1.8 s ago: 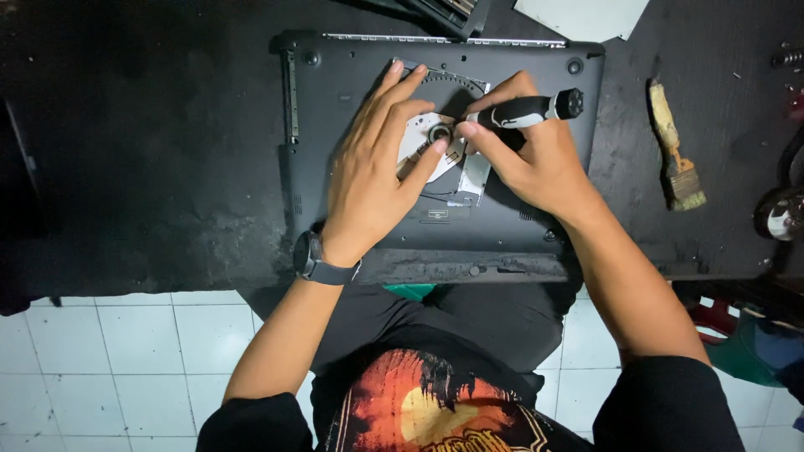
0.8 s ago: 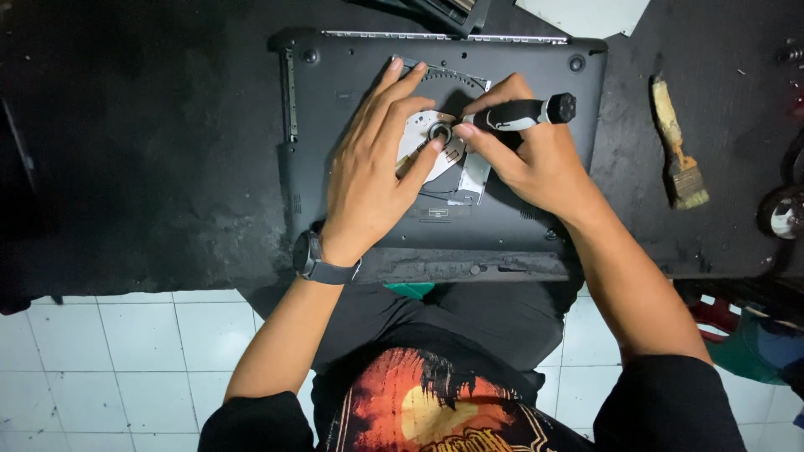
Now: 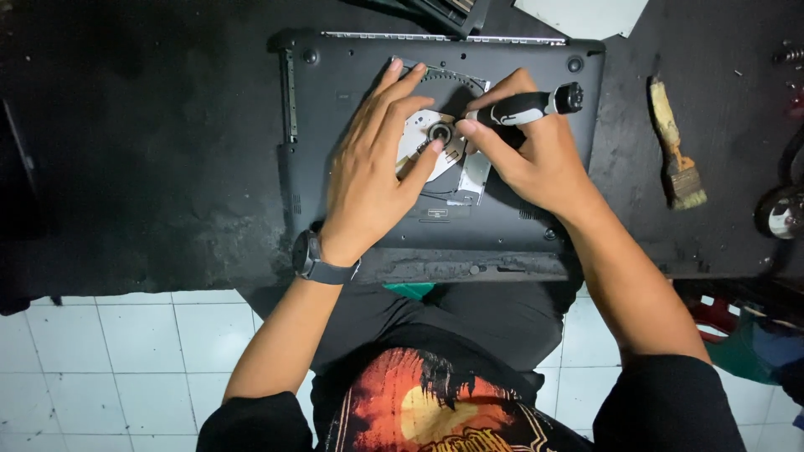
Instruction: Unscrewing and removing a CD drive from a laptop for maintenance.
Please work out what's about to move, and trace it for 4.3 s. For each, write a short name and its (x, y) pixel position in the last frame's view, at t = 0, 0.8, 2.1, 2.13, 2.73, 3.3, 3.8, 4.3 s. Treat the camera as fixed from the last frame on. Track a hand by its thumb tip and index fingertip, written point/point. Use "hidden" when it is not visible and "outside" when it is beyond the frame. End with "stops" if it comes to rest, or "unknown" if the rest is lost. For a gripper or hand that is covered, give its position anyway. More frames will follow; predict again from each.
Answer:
black and white precision screwdriver: (515, 109) (506, 119) (511, 113) (511, 113) (523, 106) (529, 141) (491, 153) (490, 192)
slim laptop CD drive: (435, 134) (435, 135) (434, 134) (434, 134) (433, 135) (434, 140) (441, 151) (443, 168)
left hand: (437, 138)/(436, 108) (435, 136)/(436, 107) (438, 141)/(435, 105) (439, 141)/(435, 105) (416, 125)/(432, 108) (416, 205)/(429, 199) unknown
right hand: (465, 123)/(473, 111) (460, 131)/(465, 113) (463, 125)/(469, 113) (463, 126)/(468, 114) (470, 116)/(479, 106) (498, 119)/(477, 94) (523, 128)/(473, 123) (503, 170)/(473, 175)

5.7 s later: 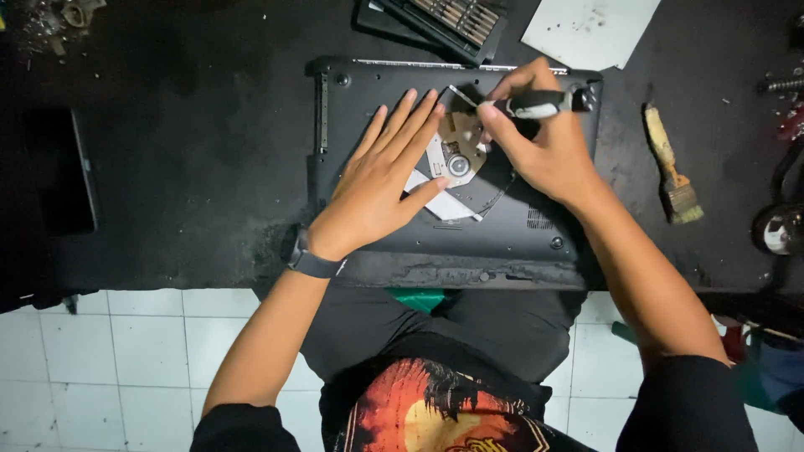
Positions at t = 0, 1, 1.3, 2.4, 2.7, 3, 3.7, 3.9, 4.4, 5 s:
black and white precision screwdriver: (531, 105) (513, 133) (512, 135) (508, 129) (512, 134) (511, 145) (507, 133) (509, 146) (507, 133) (516, 138)
right hand: (484, 105)/(496, 99) (472, 142)/(482, 136) (471, 144)/(479, 136) (474, 131)/(486, 116) (476, 135)/(489, 125) (469, 151)/(483, 146) (474, 131)/(487, 118) (469, 145)/(485, 140) (471, 131)/(483, 121) (473, 140)/(489, 140)

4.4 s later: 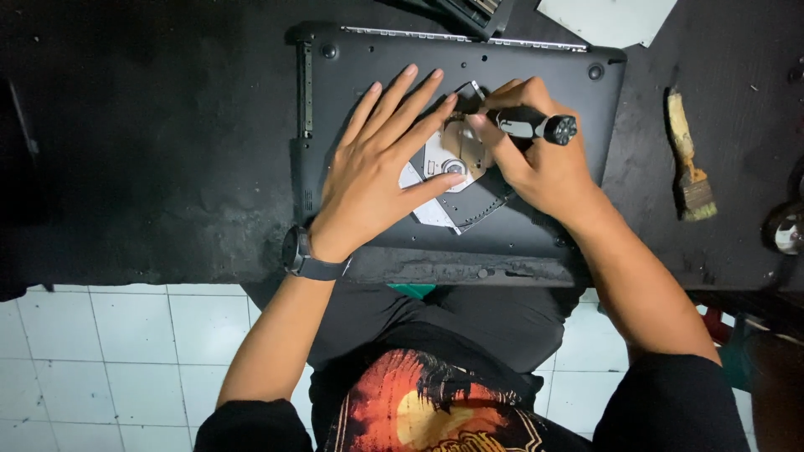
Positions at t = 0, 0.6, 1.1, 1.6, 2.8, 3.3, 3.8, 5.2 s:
black and white precision screwdriver: (518, 122) (528, 129) (526, 126) (530, 120) (549, 104) (570, 115) (547, 201) (570, 258)
slim laptop CD drive: (457, 158) (458, 156) (459, 156) (459, 155) (460, 156) (461, 158) (459, 161) (476, 138)
left hand: (464, 175)/(458, 96) (462, 171)/(456, 94) (462, 171)/(456, 94) (462, 170)/(463, 103) (452, 154)/(457, 136) (456, 157)/(444, 150) (463, 190)/(420, 85) (368, 107)/(458, 83)
right hand: (478, 119)/(491, 107) (480, 130)/(497, 130) (477, 131)/(489, 128) (479, 127)/(491, 125) (492, 104)/(505, 111) (546, 102)/(523, 69) (501, 194)/(541, 164) (513, 227)/(527, 243)

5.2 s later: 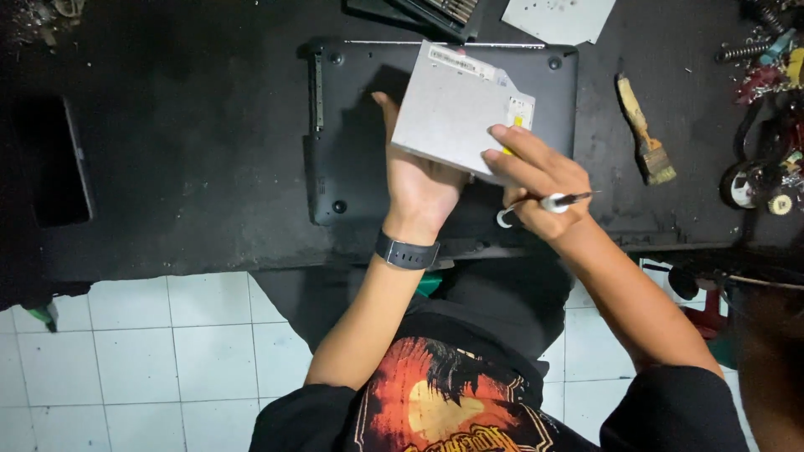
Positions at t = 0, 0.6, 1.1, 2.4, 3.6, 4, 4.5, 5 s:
black and white precision screwdriver: (548, 203) (636, 71) (476, 77) (474, 152) (487, 129) (472, 137) (461, 149) (509, 111)
slim laptop CD drive: (460, 114) (510, 56) (446, 135) (438, 126) stops
left hand: (370, 93)/(441, 72) (291, 124)/(355, 82) (283, 117)/(348, 69) (365, 138)/(409, 70) (439, 164)/(430, 137) (440, 183)/(433, 144) (435, 187)/(426, 153) (436, 185)/(431, 155)
right hand: (497, 181)/(511, 199) (570, 45)/(627, 51) (432, 93)/(462, 61) (479, 135)/(470, 152) (451, 134)/(474, 119) (457, 137)/(461, 127) (463, 128)/(450, 140) (487, 116)/(462, 93)

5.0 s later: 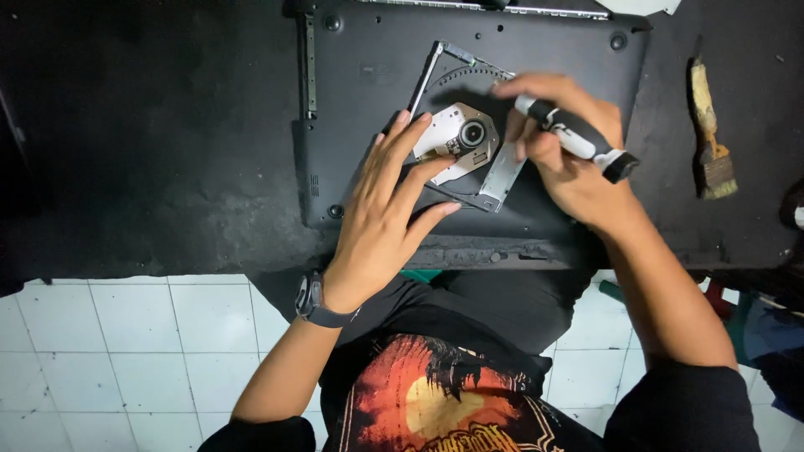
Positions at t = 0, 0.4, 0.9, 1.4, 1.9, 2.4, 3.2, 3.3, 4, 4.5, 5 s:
black and white precision screwdriver: (565, 131) (523, 184) (522, 186) (527, 183) (526, 182) (526, 184) (528, 185) stops
right hand: (536, 139)/(503, 94) (486, 176)/(506, 158) (486, 177)/(506, 161) (491, 172)/(514, 155) (488, 171)/(510, 158) (489, 173)/(508, 160) (490, 173)/(515, 161) (489, 175)/(510, 162) (498, 167)/(517, 160) stops

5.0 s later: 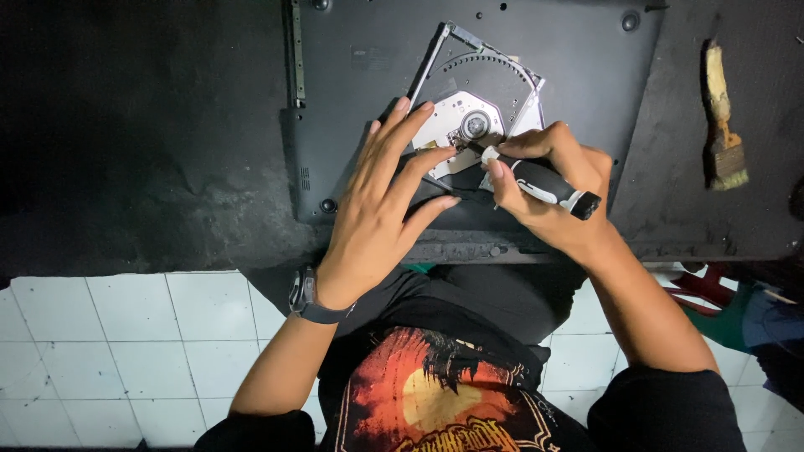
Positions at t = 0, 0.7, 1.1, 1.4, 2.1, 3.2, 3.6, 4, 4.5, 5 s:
black and white precision screwdriver: (534, 180) (529, 186) (529, 185) (535, 176) (536, 162) (539, 172) (539, 174) (529, 178) (542, 163) (543, 167)
right hand: (495, 162)/(517, 155) (491, 166)/(513, 159) (492, 162)/(511, 159) (495, 156)/(513, 153) (489, 143)/(513, 154) (496, 150)/(514, 149) (494, 148)/(512, 152) (488, 154)/(508, 156) (495, 141)/(520, 153) (495, 145)/(521, 154)

